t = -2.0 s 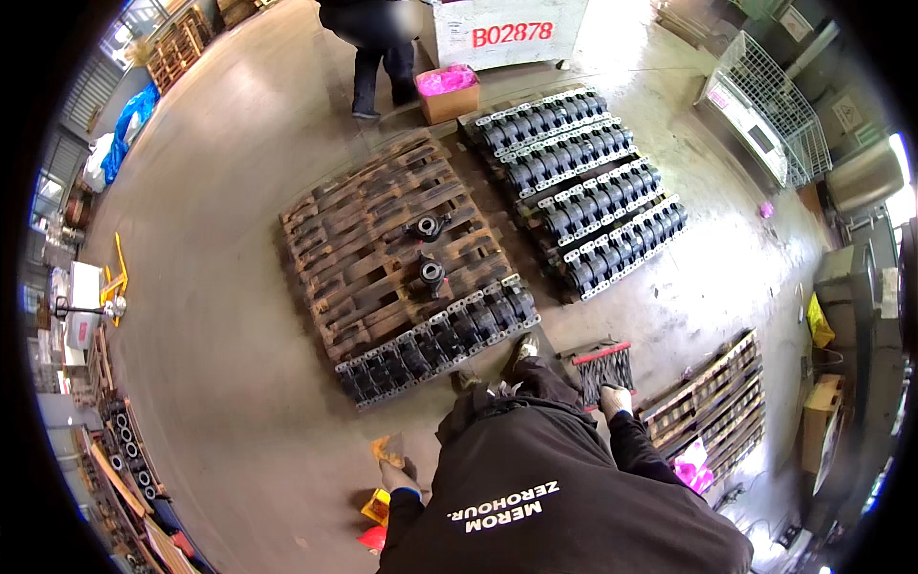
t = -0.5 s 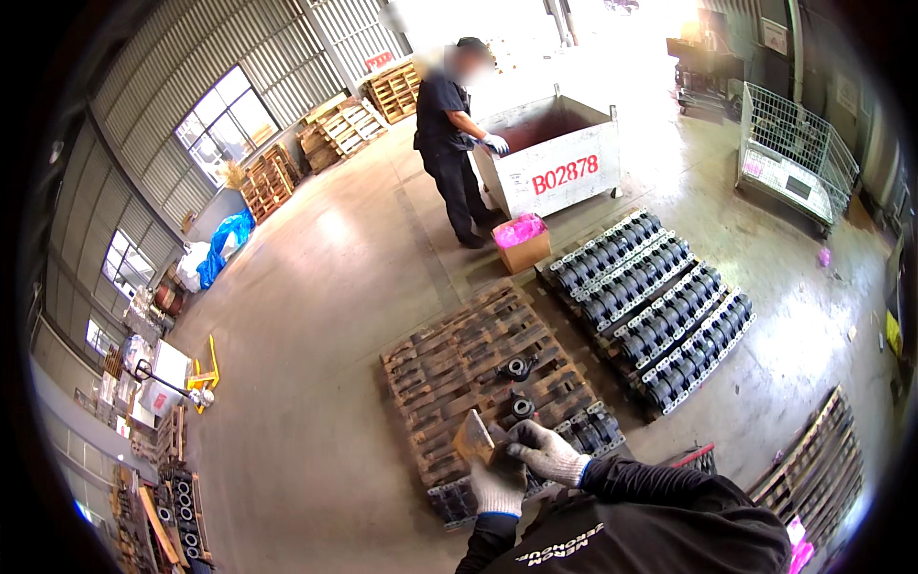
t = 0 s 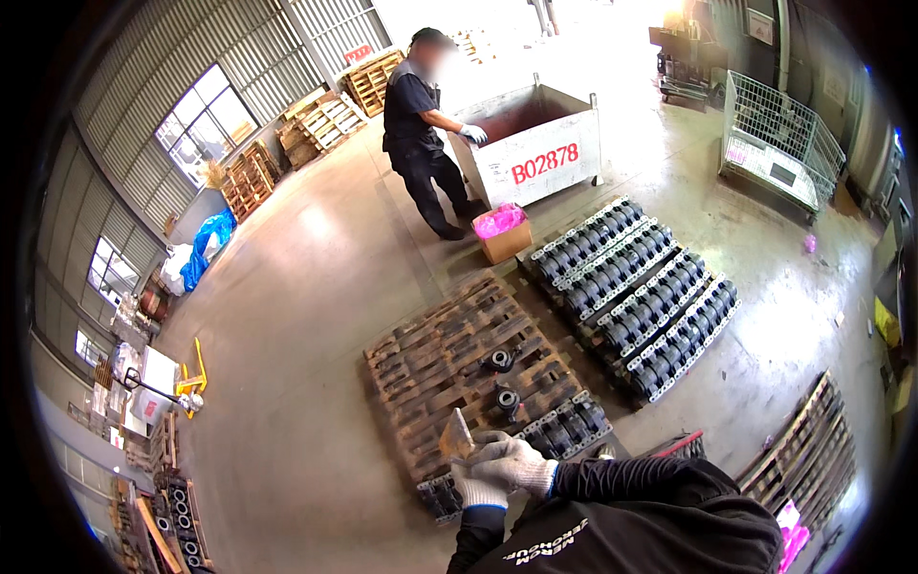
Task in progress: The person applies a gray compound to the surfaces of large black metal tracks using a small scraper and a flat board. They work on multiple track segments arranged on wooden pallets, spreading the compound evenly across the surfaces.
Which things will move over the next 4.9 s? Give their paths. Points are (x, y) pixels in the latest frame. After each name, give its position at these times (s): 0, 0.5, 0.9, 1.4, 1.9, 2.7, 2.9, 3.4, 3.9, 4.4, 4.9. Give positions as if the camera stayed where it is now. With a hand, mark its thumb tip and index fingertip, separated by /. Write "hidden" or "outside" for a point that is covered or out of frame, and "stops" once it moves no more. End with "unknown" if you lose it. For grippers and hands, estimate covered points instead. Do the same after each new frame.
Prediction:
flat yellowish board with gray compound: (456, 436) (434, 457) (422, 540) hidden hidden outside outside outside (430, 542) (459, 482) (563, 415)
left hand: (450, 453)/(478, 432) (431, 470)/(446, 475) (414, 537)/(426, 532) (433, 515)/(441, 515) (415, 492)/(426, 492) outside/(459, 573) outside/(465, 572) outside/(447, 572) (428, 544)/(445, 549) (461, 494)/(475, 500) (571, 433)/(584, 438)
right hand: (477, 471)/(473, 466) (504, 424)/(499, 393) (646, 262)/(673, 173) (493, 429)/(494, 378) (332, 485)/(318, 419) (516, 462)/(510, 405) (535, 459)/(531, 404) (558, 412)/(553, 349) (696, 357)/(715, 283) (665, 460)/(671, 433) (652, 423)/(643, 414)

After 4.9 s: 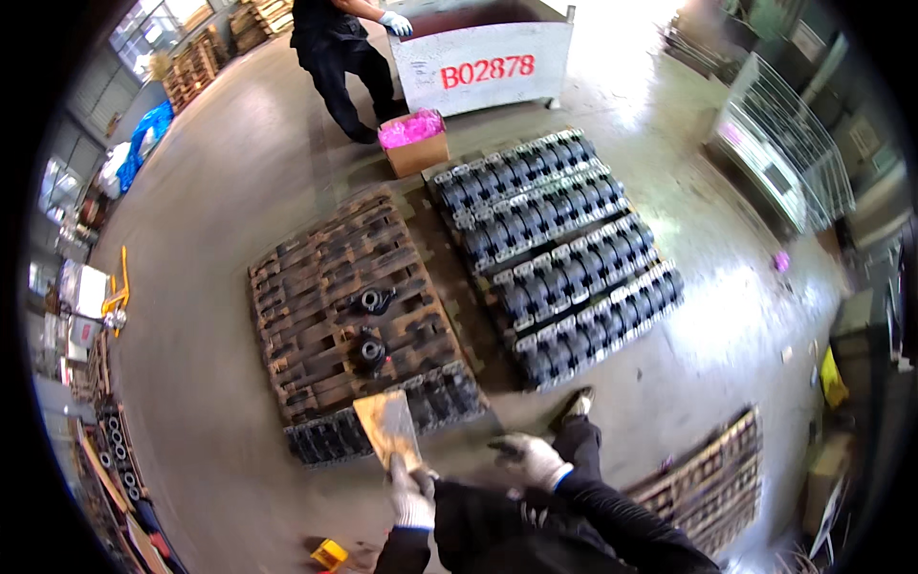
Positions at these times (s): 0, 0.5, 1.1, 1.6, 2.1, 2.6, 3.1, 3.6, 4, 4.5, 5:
flat yellowish board with gray compound: (387, 428) (475, 390) (473, 372) (448, 356) (496, 373) (480, 371) (490, 352) (512, 357) (529, 358) (535, 363) (535, 365)
small metal scraper: hidden hidden hidden (494, 391) (515, 380) (537, 368) (560, 356) (545, 345) (544, 338) (548, 342) (549, 344)
left hand: (390, 455)/(409, 461) (480, 415)/(489, 417) (478, 392)/(489, 401) (461, 373)/(470, 375) (504, 387)/(503, 381) (491, 389)/(494, 380) (500, 374)/(509, 373) (516, 380)/(521, 382) (527, 383)/(532, 384) (529, 388)/(532, 389) (522, 388)/(524, 392)
right hand: (502, 464)/(494, 447) (534, 472)/(536, 463) (542, 482)/(541, 470) (525, 390)/(521, 378) (550, 426)/(544, 414) (529, 414)/(524, 404) (561, 367)/(557, 362) (557, 351)/(554, 343) (558, 343)/(556, 329) (559, 345)/(553, 336) (559, 347)/(552, 343)

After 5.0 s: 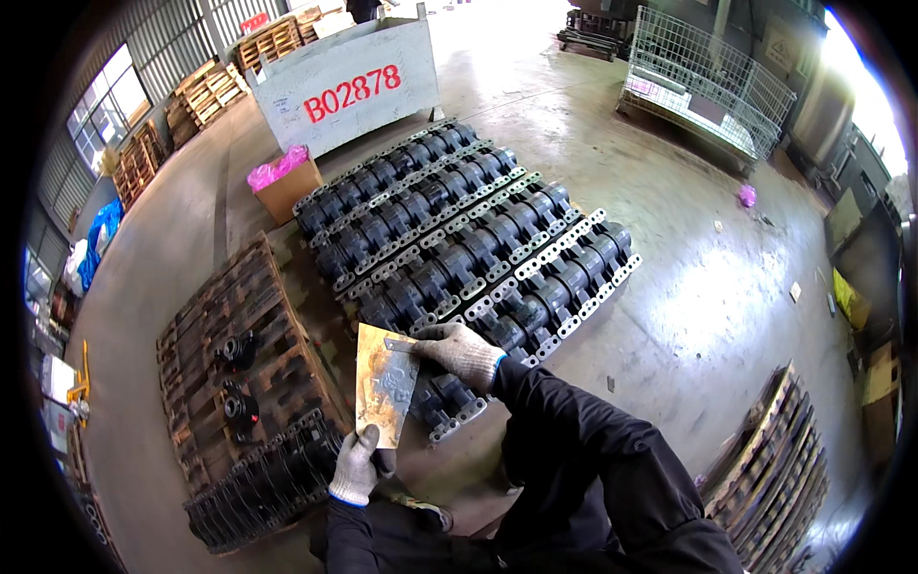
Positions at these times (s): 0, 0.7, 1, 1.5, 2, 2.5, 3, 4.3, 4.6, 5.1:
flat yellowish board with gray compound: (384, 383) (655, 393) (681, 494) (676, 536) (682, 535) hidden hidden (699, 528) stops
left hand: (366, 424)/(387, 433) (264, 421)/(274, 416) (280, 418)/(284, 411) (267, 407)/(266, 398) (297, 411)/(294, 401) (306, 414)/(306, 401) (341, 415)/(359, 397) (331, 413)/(345, 408) (321, 407)/(343, 409) (312, 411)/(323, 413)
right hand: (415, 345)/(411, 346) (675, 414)/(672, 410) (678, 524)/(679, 523) (660, 559)/(659, 560) (669, 550)/(676, 548) (711, 471)/(709, 470) (369, 412)/(362, 389) (358, 429)/(344, 413) (364, 437)/(343, 417) (343, 445)/(325, 429)

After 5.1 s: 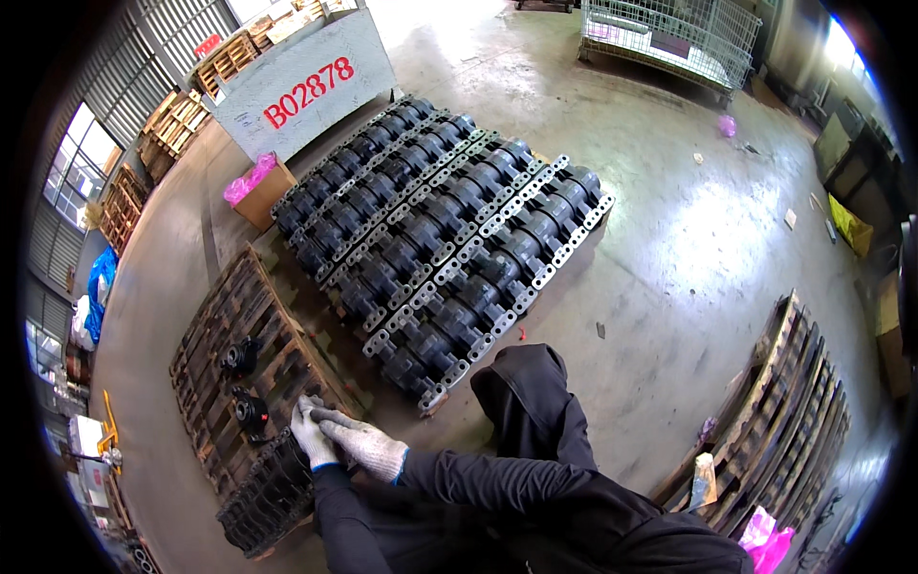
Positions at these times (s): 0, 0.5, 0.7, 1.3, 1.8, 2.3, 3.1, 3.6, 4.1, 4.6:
left hand: (304, 396)/(315, 398) (318, 399)/(335, 400) (298, 406)/(320, 410) (324, 417)/(346, 413) (338, 414)/(348, 393) (353, 417)/(362, 399) (348, 410)/(361, 381) (374, 387)/(384, 359) (395, 373)/(393, 350) (380, 367)/(389, 362)
right hand: (326, 421)/(311, 410) (341, 433)/(323, 410) (342, 468)/(319, 420) (351, 438)/(345, 432) (370, 410)/(356, 386) (373, 380)/(367, 381) (350, 358)/(347, 367) (373, 335)/(374, 337) (382, 340)/(377, 334) (394, 380)/(370, 376)

